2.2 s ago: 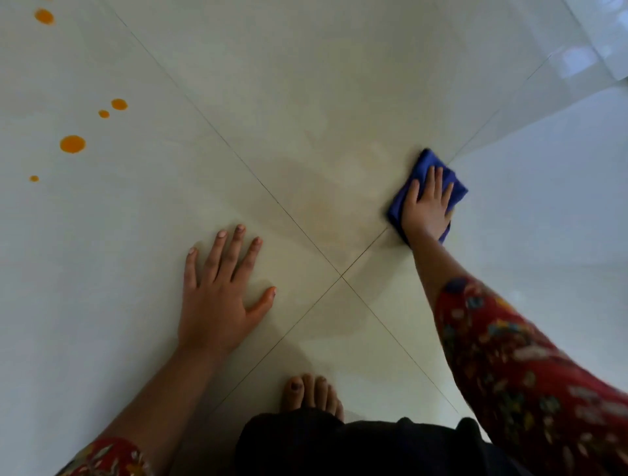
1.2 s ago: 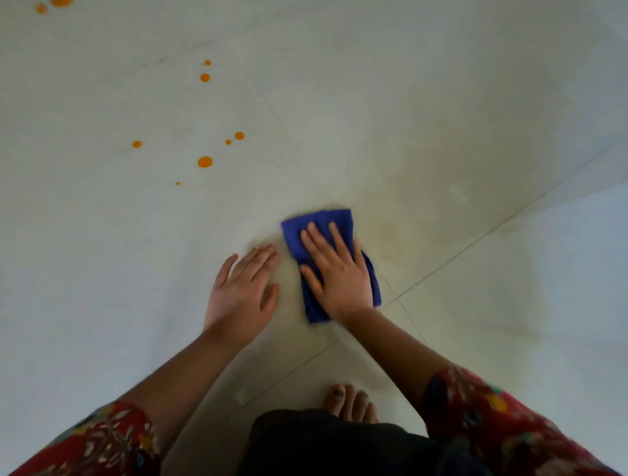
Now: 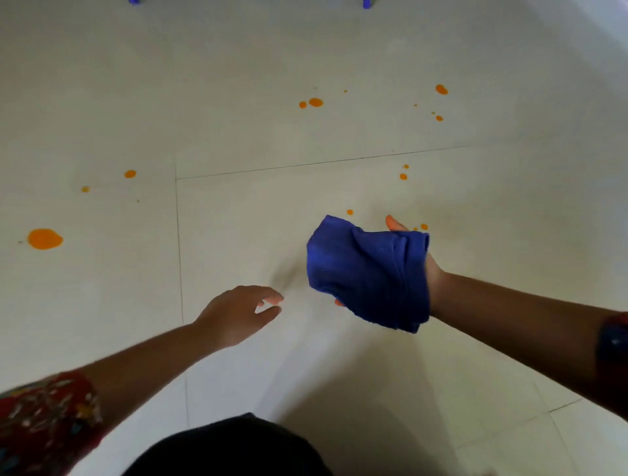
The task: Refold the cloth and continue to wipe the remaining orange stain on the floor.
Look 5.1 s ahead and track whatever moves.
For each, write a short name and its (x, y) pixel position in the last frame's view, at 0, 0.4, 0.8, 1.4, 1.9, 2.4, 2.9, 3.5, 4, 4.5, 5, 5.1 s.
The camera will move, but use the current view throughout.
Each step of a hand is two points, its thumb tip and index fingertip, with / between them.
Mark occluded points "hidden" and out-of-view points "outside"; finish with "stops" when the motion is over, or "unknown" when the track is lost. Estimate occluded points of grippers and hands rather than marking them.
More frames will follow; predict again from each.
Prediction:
blue cloth: (371, 273) (219, 270) (184, 276) (167, 303) (185, 307) (128, 326) (129, 306) (189, 250) (206, 229) (94, 233) (60, 272) (102, 265)
left hand: (280, 304)/(285, 299) (223, 261)/(218, 254) (151, 274)/(153, 279) (163, 325)/(130, 265) (143, 292)/(154, 286) (97, 333)/(108, 321) (65, 271)/(86, 277) (89, 289)/(75, 274) (31, 293)/(0, 275) (17, 302)/outside (5, 317)/outside (2, 321)/outside
right hand: (382, 222)/(360, 243) (227, 216)/(204, 251) (197, 244)/(171, 259) (178, 264)/(169, 282) (188, 270)/(181, 280) (157, 312)/(151, 302) (135, 296)/(127, 285) (158, 256)/(166, 220) (176, 235)/(180, 215) (72, 246)/(63, 227) (43, 293)/(19, 279) (89, 283)/(65, 268)

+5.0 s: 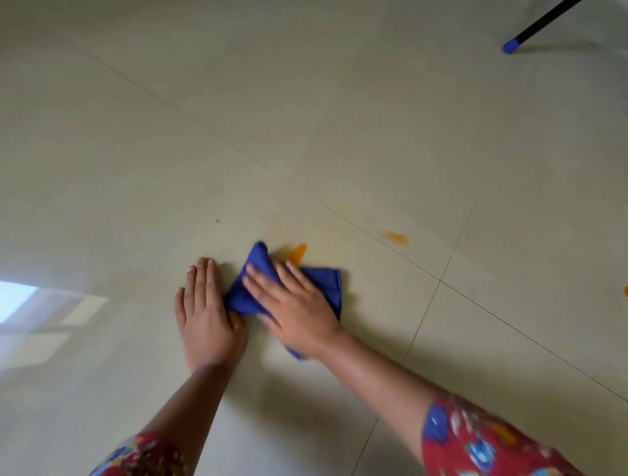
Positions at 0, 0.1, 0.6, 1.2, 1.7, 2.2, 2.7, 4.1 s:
blue cloth: (287, 296) (325, 324) (341, 294) (238, 236) (357, 299) (390, 258) (380, 236) (291, 276)
left hand: (225, 307)/(206, 266) (221, 309)/(201, 267) (214, 308)/(195, 266) (218, 315)/(199, 270) (247, 304)/(247, 268) (276, 314)/(267, 275) (275, 312)/(264, 272) (184, 313)/(176, 273)
right hand: (264, 308)/(256, 274) (303, 331)/(294, 295) (317, 293)/(317, 263) (219, 247)/(204, 227) (340, 293)/(336, 268) (373, 238)/(381, 218) (364, 221)/(368, 201) (262, 272)/(255, 244)

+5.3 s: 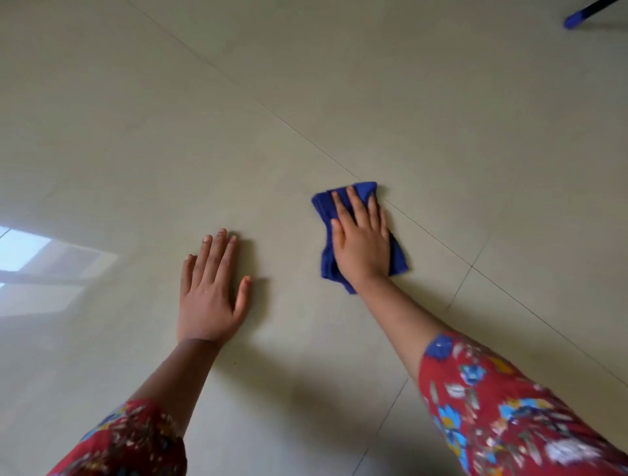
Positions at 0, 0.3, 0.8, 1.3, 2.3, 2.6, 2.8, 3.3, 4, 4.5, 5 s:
blue cloth: (358, 237) (413, 333) (487, 322) (412, 304) outside outside outside outside outside outside outside
left hand: (247, 277)/(232, 237) (300, 286)/(287, 240) (367, 350)/(367, 246) (368, 348)/(369, 245) (475, 460)/(498, 404) (506, 467)/(521, 411) outside/(521, 420) (539, 473)/(575, 436) outside/(589, 460) outside outside
right hand: (339, 219)/(343, 197) (389, 319)/(387, 289) (470, 299)/(477, 279) (392, 292)/(394, 263) outside/(530, 439) outside/(534, 447) outside outside outside outside outside

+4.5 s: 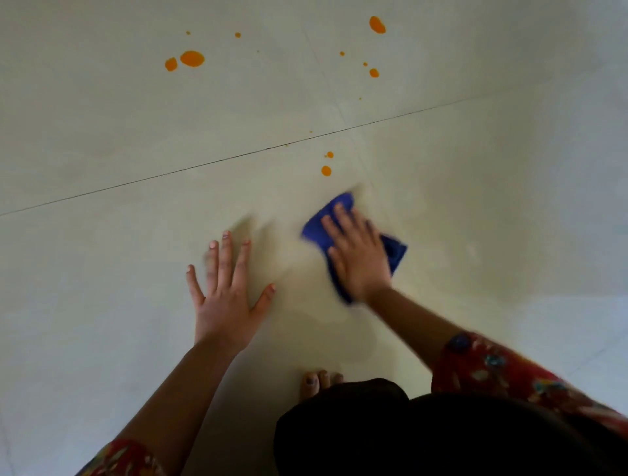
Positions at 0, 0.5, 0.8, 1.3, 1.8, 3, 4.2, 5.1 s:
blue cloth: (353, 246) (376, 247) (456, 228) (425, 223) (407, 260) (256, 325) (253, 245) (240, 260)
left hand: (271, 283)/(243, 241) (313, 282)/(288, 225) (314, 283)/(291, 225) (315, 284)/(292, 225) (276, 272)/(245, 218) (143, 318)/(123, 284) (186, 276)/(159, 243) (165, 293)/(155, 253)
right hand: (333, 247)/(330, 218) (357, 245)/(353, 218) (437, 218)/(443, 198) (407, 224)/(397, 202) (387, 261)/(376, 236) (239, 344)/(210, 332) (229, 247)/(220, 220) (218, 271)/(193, 256)

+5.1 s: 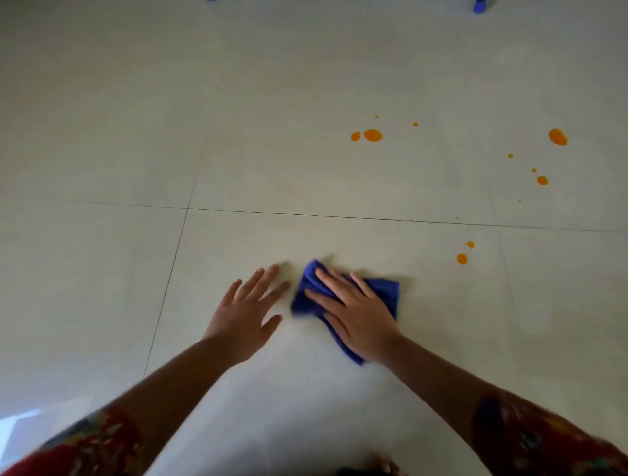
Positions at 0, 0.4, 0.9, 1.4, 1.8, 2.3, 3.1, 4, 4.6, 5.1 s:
blue cloth: (348, 307) (345, 269) (378, 313) (407, 273) (384, 260) (468, 237) (511, 241) (518, 233) (467, 239) (438, 213)
left hand: (284, 311)/(286, 274) (278, 284)/(284, 245) (336, 241)/(354, 214) (352, 230)/(362, 206) (338, 230)/(348, 216) (359, 203)/(375, 191) (401, 211)/(401, 198) (399, 221)/(403, 195) (400, 222)/(405, 197) (359, 178)/(353, 159)
right hand: (327, 310)/(311, 288) (327, 268)/(320, 249) (365, 317)/(341, 299) (401, 272)/(375, 235) (376, 272)/(369, 223) (464, 225)/(418, 217) (517, 225)/(505, 207) (493, 224)/(496, 201) (446, 237)/(438, 215) (417, 214)/(405, 194)

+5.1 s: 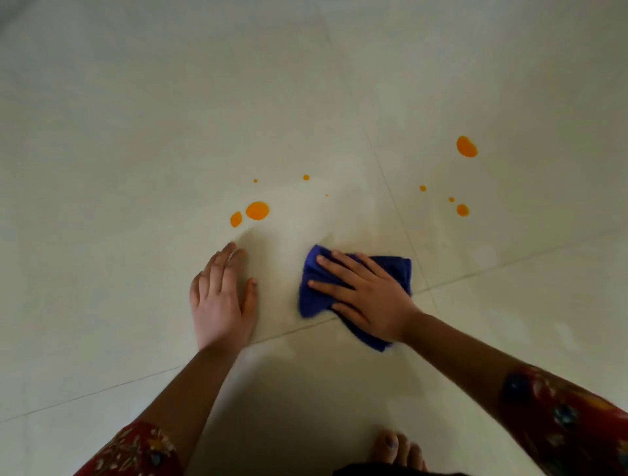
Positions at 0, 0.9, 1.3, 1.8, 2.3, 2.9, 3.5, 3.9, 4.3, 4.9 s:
blue cloth: (356, 292) (249, 210) (275, 191) (291, 231) (288, 197) (288, 162) (332, 165) (315, 248) (192, 264) (252, 301)
left hand: (250, 281)/(237, 252) (216, 270)/(188, 242) (205, 271)/(191, 243) (195, 238)/(183, 221) (192, 231)/(172, 199) (189, 227)/(172, 202) (182, 235)/(172, 211) (175, 328)/(157, 301) (139, 349)/(118, 327) (152, 309)/(148, 287)
right hand: (333, 300)/(313, 276) (229, 222)/(211, 203) (251, 201)/(238, 179) (274, 247)/(250, 226) (273, 211)/(250, 195) (269, 174)/(251, 156) (311, 168)/(300, 146) (297, 267)/(272, 253) (170, 285)/(147, 272) (236, 331)/(209, 316)

